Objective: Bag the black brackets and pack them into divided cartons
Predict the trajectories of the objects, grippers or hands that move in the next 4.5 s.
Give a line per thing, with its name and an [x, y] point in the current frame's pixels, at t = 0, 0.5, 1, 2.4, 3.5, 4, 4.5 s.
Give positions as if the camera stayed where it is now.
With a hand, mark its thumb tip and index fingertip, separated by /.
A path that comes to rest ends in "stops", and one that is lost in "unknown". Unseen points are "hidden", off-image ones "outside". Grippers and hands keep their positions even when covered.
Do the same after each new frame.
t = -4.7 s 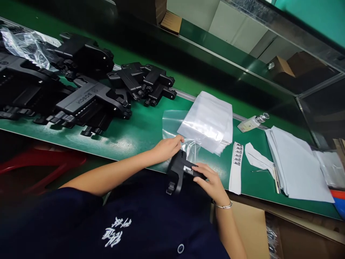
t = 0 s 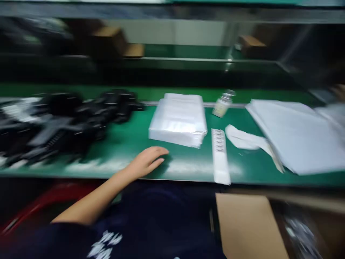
black bracket: [58, 126] [63, 124] [139, 153] [158, 157] [143, 151] [155, 150] [154, 146]
left hand: [160, 158]/[166, 153] [59, 129]/[47, 120] unknown

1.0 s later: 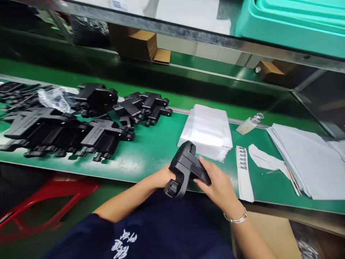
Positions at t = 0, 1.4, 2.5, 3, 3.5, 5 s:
black bracket: [187, 165] [195, 168] [188, 160] [194, 162] [192, 157] [198, 165]
right hand: [196, 176]/[198, 155] [216, 175]/[217, 166] [217, 164]/[208, 161] [213, 164]/[211, 171] [211, 161]/[207, 169] [214, 168]/[207, 162]

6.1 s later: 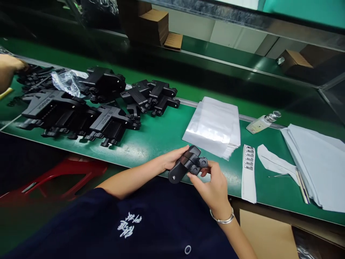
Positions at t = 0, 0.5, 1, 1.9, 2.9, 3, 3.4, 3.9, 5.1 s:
black bracket: [189, 164] [193, 157] [191, 159] [208, 160] [208, 160] [208, 160] [200, 160] [194, 157] [194, 157]
white strip of barcode labels: [249, 173] [249, 173] [249, 173] [254, 180] [234, 175] [232, 167] stops
small barcode label: hidden hidden [248, 167] [256, 171] [253, 162] [259, 159] [206, 161] [200, 158] [200, 158]
left hand: [191, 145]/[197, 156] [187, 141]/[186, 137] [184, 143]/[186, 147] [225, 162]/[225, 151] [223, 165]/[229, 156] [203, 152]/[209, 144] [192, 150]/[197, 143] stops
right hand: [188, 173]/[198, 163] [259, 172]/[258, 175] [255, 167]/[255, 170] [263, 172]/[260, 168] [247, 178]/[255, 166] [247, 174]/[256, 163] [217, 159]/[215, 163] [204, 154]/[204, 159] [205, 154]/[204, 159]

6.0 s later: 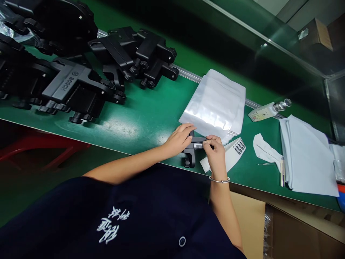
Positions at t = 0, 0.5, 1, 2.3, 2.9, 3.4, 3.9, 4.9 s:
black bracket: [194, 146] [193, 146] [194, 145] [195, 139] [195, 140] [195, 141] [201, 144] [211, 149]
left hand: [190, 136]/[196, 129] [190, 136]/[196, 129] [190, 136]/[196, 129] [190, 136]/[197, 129] [190, 136]/[197, 129] [190, 141]/[197, 135] [190, 152]/[195, 148] [193, 155]/[198, 149]
right hand: [204, 142]/[203, 147] [204, 142]/[203, 147] [205, 142]/[204, 147] [204, 142]/[203, 147] [204, 142]/[203, 147] [203, 142]/[202, 147] [211, 161]/[214, 151] [210, 150]/[211, 139]

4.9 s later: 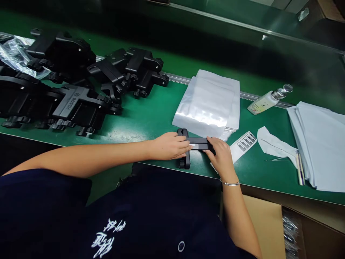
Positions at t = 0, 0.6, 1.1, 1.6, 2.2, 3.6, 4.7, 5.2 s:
black bracket: [193, 145] [187, 151] [187, 153] [216, 164] [234, 171] [248, 173] [221, 154] [225, 174]
small barcode label: [194, 147] [187, 153] [187, 154] [218, 168] [236, 177] [254, 183] hidden hidden
clear plastic bag: hidden [204, 107] [204, 107] [207, 107] [198, 128] [205, 124] [197, 128] [200, 136]
left hand: [187, 156]/[193, 149] [180, 148]/[190, 142] [185, 153]/[194, 137] [187, 145]/[196, 138] [183, 170]/[194, 160] [202, 156]/[209, 147] [185, 139]/[186, 139] [203, 148]/[206, 147]
right hand: [205, 149]/[206, 137] [197, 160]/[199, 144] [195, 161]/[198, 145] [226, 180]/[228, 168] [242, 189]/[253, 181] [260, 198]/[268, 191] [235, 167]/[230, 155] unknown

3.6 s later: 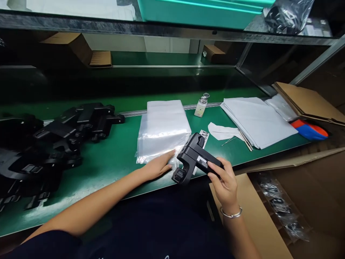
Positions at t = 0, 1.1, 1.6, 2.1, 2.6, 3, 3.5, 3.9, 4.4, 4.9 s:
black bracket: [196, 157] [178, 153] [189, 168] [200, 182] [179, 157] [162, 155] [151, 150] [138, 162] [148, 184] [226, 215]
small barcode label: [202, 162] hidden hidden hidden [179, 162] hidden hidden hidden hidden hidden
clear plastic bag: [163, 137] [158, 143] [157, 148] [153, 154] [154, 146] [136, 145] [143, 144] [145, 161] [163, 180] [234, 218]
left hand: [172, 164]/[176, 154] [151, 156]/[153, 157] [163, 155]/[166, 154] [169, 163]/[173, 159] [166, 171]/[172, 163] [156, 160]/[164, 153] [164, 166]/[173, 163] [176, 209]/[190, 200] [152, 184]/[160, 159] [211, 213]/[237, 188]
right hand: [211, 171]/[209, 162] [187, 157]/[186, 151] unknown

